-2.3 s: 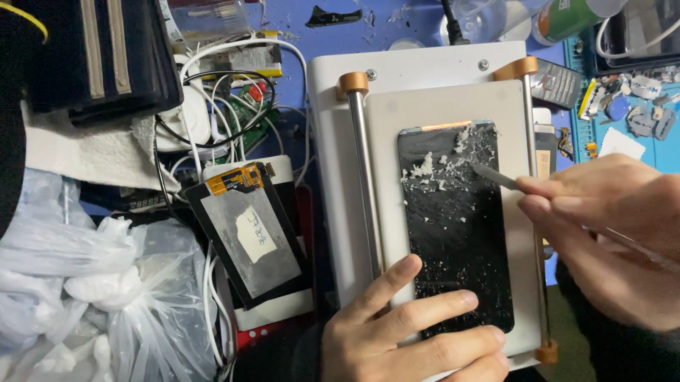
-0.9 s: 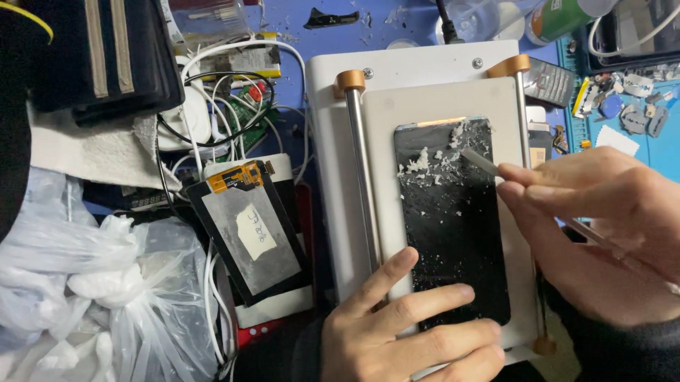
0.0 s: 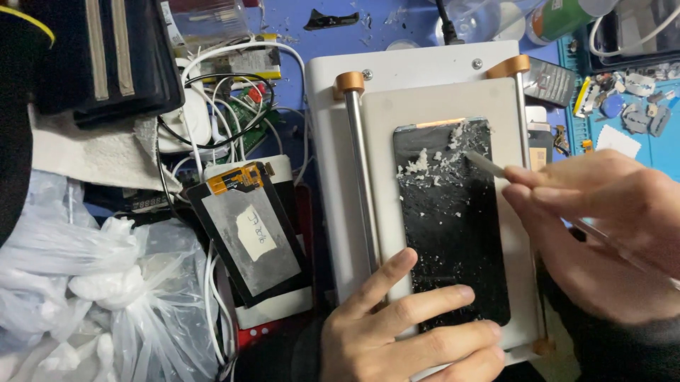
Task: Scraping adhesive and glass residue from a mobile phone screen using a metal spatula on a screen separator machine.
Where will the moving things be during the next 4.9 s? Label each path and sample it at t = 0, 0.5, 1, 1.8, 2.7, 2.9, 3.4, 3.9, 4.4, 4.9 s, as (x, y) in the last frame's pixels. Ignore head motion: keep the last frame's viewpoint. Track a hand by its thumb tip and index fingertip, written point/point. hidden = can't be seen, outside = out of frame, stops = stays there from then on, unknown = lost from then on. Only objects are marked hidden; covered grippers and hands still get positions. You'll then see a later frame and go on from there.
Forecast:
double-ended metal spatula: (595, 233) outside outside (663, 241) (639, 209) (623, 199) (626, 199) (623, 203) (621, 206) (622, 212)
left hand: (488, 347)/(488, 354) (489, 364)/(499, 360) (483, 356)/(492, 352) (495, 363)/(500, 359) (487, 347)/(490, 342) (485, 350)/(484, 347) (477, 346)/(481, 342) (482, 341)/(485, 340) (479, 339)/(485, 338) (481, 342)/(487, 344)
right hand: (519, 192)/(559, 192) (553, 216)/(578, 213) (570, 210)/(607, 214) (549, 210)/(587, 210) (566, 176)/(574, 173) (546, 159)/(565, 166) (555, 171)/(567, 173) (546, 169)/(550, 187) (546, 175)/(567, 180) (547, 180)/(562, 175)

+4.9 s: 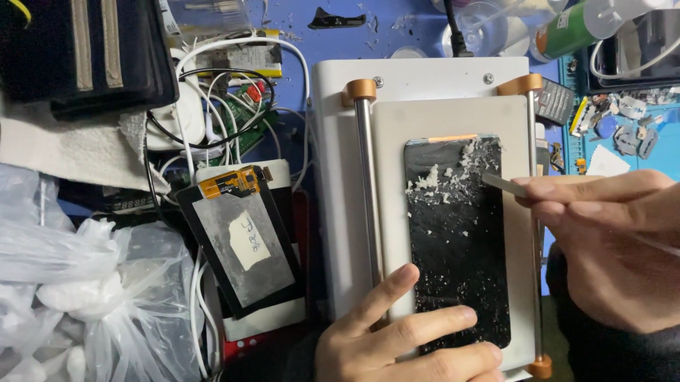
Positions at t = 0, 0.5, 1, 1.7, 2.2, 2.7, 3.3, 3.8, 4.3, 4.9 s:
double-ended metal spatula: (631, 233) (631, 240) (617, 252) (613, 245) (614, 247) (611, 246) outside outside outside (662, 291)
left hand: (485, 363)/(491, 366) (490, 366)/(500, 369) (490, 364)/(497, 366) (498, 375)/(506, 375) (502, 375)/(503, 381) (499, 380)/outside (486, 366)/(507, 356) (478, 363)/(494, 349) (480, 381)/(498, 366) outside
right hand: (554, 197)/(571, 193) (550, 197)/(576, 206) (533, 207)/(519, 199) (534, 189)/(586, 197) (528, 192)/(577, 215) (527, 189)/(562, 203) (571, 224)/(627, 240) (583, 224)/(634, 239) (573, 226)/(619, 229) (553, 212)/(597, 237)

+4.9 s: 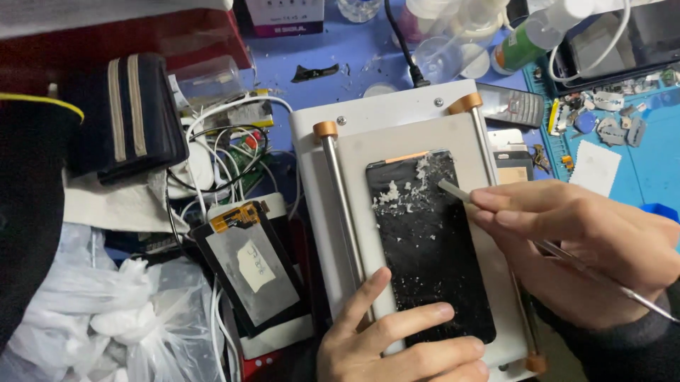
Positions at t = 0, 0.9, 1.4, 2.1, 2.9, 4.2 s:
double-ended metal spatula: (568, 258) (543, 237) (542, 235) (552, 246) (548, 235) (542, 241)
right hand: (481, 205)/(512, 220) (466, 194)/(494, 197) (464, 192)/(489, 196) (472, 200)/(499, 208) (472, 199)/(496, 201) (465, 190)/(486, 197)

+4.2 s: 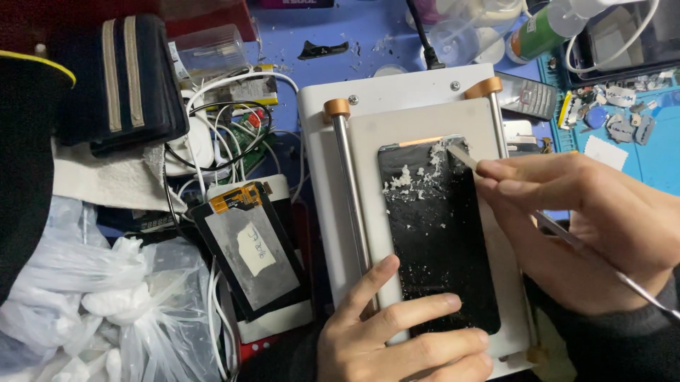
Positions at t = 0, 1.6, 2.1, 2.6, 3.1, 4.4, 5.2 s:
double-ended metal spatula: (572, 239) (606, 255) (613, 259) (602, 257) (591, 258) (575, 236) (598, 252)
right hand: (488, 182)/(513, 190) (533, 205)/(554, 209) (525, 215)/(538, 208) (511, 201)/(536, 205) (499, 196)/(523, 203) (493, 191)/(514, 195) (509, 197)/(535, 206)

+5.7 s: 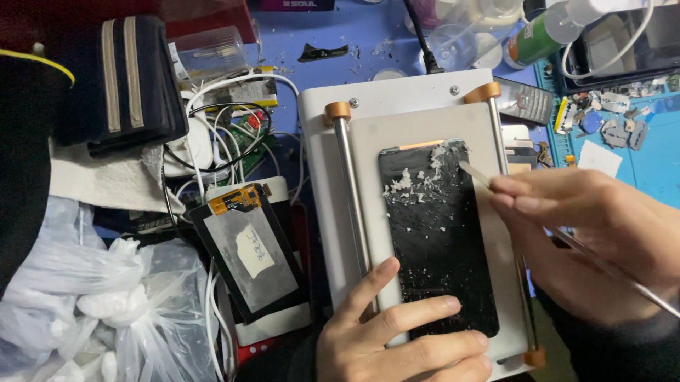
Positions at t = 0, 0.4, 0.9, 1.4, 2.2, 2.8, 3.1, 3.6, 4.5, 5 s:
double-ended metal spatula: (584, 247) (586, 243) (589, 243) (587, 243) (608, 251) (613, 258) (617, 263) (600, 254) (593, 242) (594, 244)
left hand: (481, 370)/(485, 363) (477, 365)/(482, 361) (480, 368)/(488, 364) (482, 371)/(488, 362) (458, 366)/(471, 356) (474, 371)/(489, 362) (485, 375)/(496, 367) stops
right hand: (501, 194)/(526, 200) (508, 199)/(528, 201) (508, 189)/(533, 194) (507, 190)/(533, 201) (517, 201)/(545, 204) (517, 200)/(544, 196) (516, 192)/(541, 197) (510, 190)/(531, 196) (507, 185)/(535, 192) (506, 181)/(532, 191)

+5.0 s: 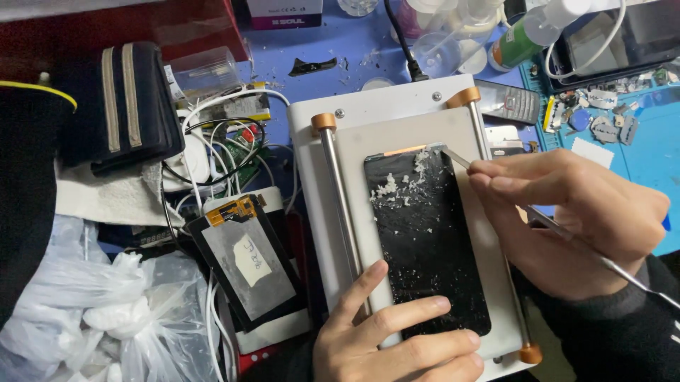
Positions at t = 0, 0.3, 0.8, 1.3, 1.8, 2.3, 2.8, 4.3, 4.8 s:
double-ended metal spatula: (565, 233) (568, 242) (569, 242) (564, 239) (560, 243) (607, 236) outside outside outside
left hand: (472, 370)/(479, 359) (471, 370)/(476, 362) (473, 371)/(479, 360) (470, 370)/(478, 359) (470, 371)/(479, 361) (470, 369)/(478, 363) (462, 379)/(444, 330) unknown
right hand: (482, 178)/(505, 186) (480, 182)/(503, 191) (476, 179)/(504, 189) (480, 175)/(505, 190) (474, 181)/(498, 191) (519, 181)/(537, 181) (578, 285)/(626, 287) (664, 358)/outside outside

